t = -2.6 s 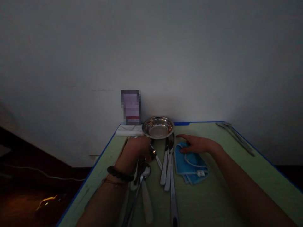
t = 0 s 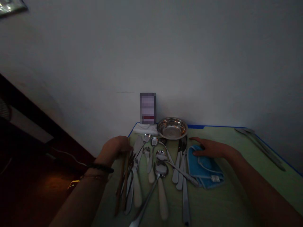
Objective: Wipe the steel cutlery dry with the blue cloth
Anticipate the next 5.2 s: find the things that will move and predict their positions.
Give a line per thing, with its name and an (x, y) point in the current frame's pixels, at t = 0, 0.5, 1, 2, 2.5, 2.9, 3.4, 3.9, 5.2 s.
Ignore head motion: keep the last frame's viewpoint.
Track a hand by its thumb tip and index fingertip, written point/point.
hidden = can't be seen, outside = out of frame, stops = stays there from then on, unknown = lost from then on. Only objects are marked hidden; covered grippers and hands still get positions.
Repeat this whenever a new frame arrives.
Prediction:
steel spoon: (175, 167) (175, 167) (178, 170) (199, 147) (200, 143) (198, 136) (197, 128) (191, 116) hidden
blue cloth: (205, 168) (205, 168) (205, 168) (214, 133) (198, 143) (204, 116) (205, 119) (195, 132) (198, 133)
pair of wooden chopsticks: hidden (120, 177) (132, 154) stops
right hand: (193, 154)/(190, 139) (194, 154)/(191, 139) (189, 153)/(197, 147) (215, 117)/(214, 121) (195, 125)/(195, 119) (213, 107)/(207, 110) (213, 107)/(214, 103) (194, 121)/(189, 121) (193, 122)/(197, 128)

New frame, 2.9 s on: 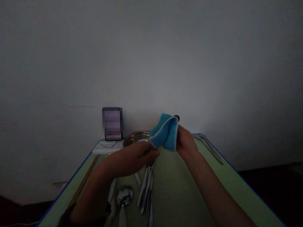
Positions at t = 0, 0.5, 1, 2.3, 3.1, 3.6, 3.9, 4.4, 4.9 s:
steel spoon: (161, 152) (160, 143) (154, 133) hidden hidden (152, 150) (152, 139) (152, 142) (151, 144)
blue cloth: (165, 132) (166, 135) (155, 150) (159, 150) (159, 140) (169, 159) (166, 143) (163, 136) (169, 152)
left hand: (158, 154)/(155, 160) (156, 160)/(156, 165) (156, 140)/(152, 146) (151, 145)/(145, 157) (151, 145)/(147, 157) (147, 153)/(141, 163) (152, 143)/(147, 155) (154, 142)/(151, 153) (149, 148)/(143, 159)
right hand: (171, 123)/(168, 126) (171, 124)/(173, 120) (155, 139)/(151, 139) (155, 140)/(159, 144) (166, 126)/(164, 133) (162, 149)/(160, 151) (167, 125)/(167, 134) (172, 125)/(165, 129) (165, 141)/(162, 141)

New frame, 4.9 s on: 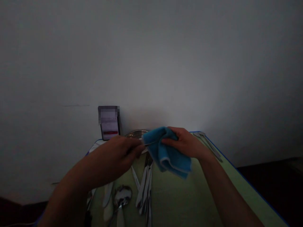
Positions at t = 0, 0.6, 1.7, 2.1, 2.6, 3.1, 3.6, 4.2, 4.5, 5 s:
steel spoon: (149, 144) hidden (154, 150) (158, 136) (168, 138) (150, 129) (153, 145) (159, 146) (162, 150) (154, 144)
blue cloth: (167, 151) (163, 132) (173, 159) (170, 127) (162, 130) (158, 145) (164, 164) (189, 161) (178, 164) (189, 161)
left hand: (145, 148)/(140, 159) (154, 142)/(152, 155) (148, 151)/(137, 165) (156, 143)/(156, 152) (163, 165)/(158, 174) (144, 140)/(136, 154) (150, 137)/(147, 144) (143, 154)/(147, 139) (154, 158)/(158, 143) (139, 152)/(142, 137)
right hand: (162, 141)/(160, 140) (173, 120)/(168, 124) (162, 152)/(158, 149) (179, 115)/(174, 117) (172, 119)/(165, 123) (158, 129)/(157, 135) (154, 149)/(156, 156) (174, 149)/(180, 156) (164, 154)/(168, 159) (174, 148)/(180, 154)

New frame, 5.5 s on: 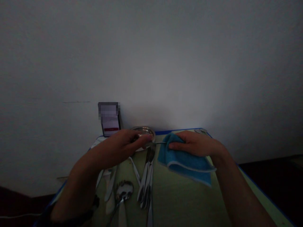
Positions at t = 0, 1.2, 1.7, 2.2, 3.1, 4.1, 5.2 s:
steel spoon: (161, 143) (163, 149) (168, 146) (172, 144) (157, 137) (160, 138) (157, 148)
blue cloth: (185, 159) (185, 163) (174, 158) (174, 124) (173, 123) (181, 138) (177, 160)
left hand: (153, 139)/(150, 150) (155, 143)/(150, 155) (157, 156)/(150, 168) (163, 142)/(151, 159) (150, 144)/(153, 146) (146, 149)/(150, 148) (145, 142)/(146, 150)
right hand: (169, 149)/(171, 152) (171, 152)/(173, 155) (163, 152)/(166, 154) (180, 113)/(176, 115) (177, 115)/(175, 114) (177, 131)/(175, 129) (168, 147)/(163, 144)

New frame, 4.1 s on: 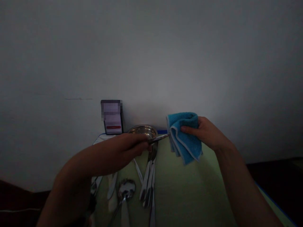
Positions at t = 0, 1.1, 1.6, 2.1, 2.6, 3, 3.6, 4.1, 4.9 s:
steel spoon: (163, 136) (160, 146) (150, 138) (154, 130) (153, 131) (150, 129) (155, 131) (154, 133) (154, 128)
blue cloth: (185, 136) (181, 158) (181, 160) (176, 140) (169, 127) (167, 130) (175, 137) (171, 137) (171, 133)
left hand: (149, 146)/(153, 146) (149, 139)/(148, 148) (130, 125)/(122, 140) (141, 128)/(138, 135) (142, 135)/(139, 146) (137, 129)/(139, 135) (141, 131)/(141, 140) (144, 132)/(141, 137) (143, 128)/(139, 138)
right hand: (181, 130)/(178, 127) (171, 145)/(166, 142) (175, 151)/(166, 146) (174, 127)/(173, 131) (173, 115)/(170, 117) (168, 120)/(165, 122) (172, 130)/(166, 128) (169, 131)/(167, 132) (170, 125)/(170, 128)

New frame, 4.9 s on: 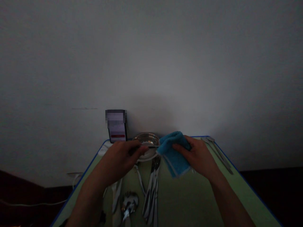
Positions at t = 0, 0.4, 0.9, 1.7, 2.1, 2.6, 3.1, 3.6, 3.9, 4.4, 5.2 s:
steel spoon: (157, 146) (173, 151) (166, 151) (155, 153) (162, 153) (163, 157) (164, 166) (170, 145) (171, 146) (165, 144) (163, 157)
blue cloth: (174, 153) (182, 134) (165, 143) (176, 155) (175, 141) (177, 139) (174, 142) (165, 146) (169, 142) (180, 138) (175, 141)
left hand: (147, 148)/(142, 155) (168, 158)/(162, 172) (157, 162)/(156, 169) (142, 157)/(142, 166) (162, 157)/(159, 164) (148, 177)/(153, 173) (154, 186)/(143, 168) (158, 164)/(156, 171) (155, 166)/(144, 177) (141, 158)/(139, 166) (152, 172)/(150, 172)
right hand: (173, 144)/(173, 146) (188, 130)/(182, 132) (173, 135)/(167, 135) (175, 142)/(172, 144) (181, 134)/(175, 134) (184, 130)/(180, 128) (176, 134)/(172, 134) (172, 136)/(165, 136) (178, 133)/(171, 132) (183, 131)/(181, 128) (180, 132)/(177, 133)

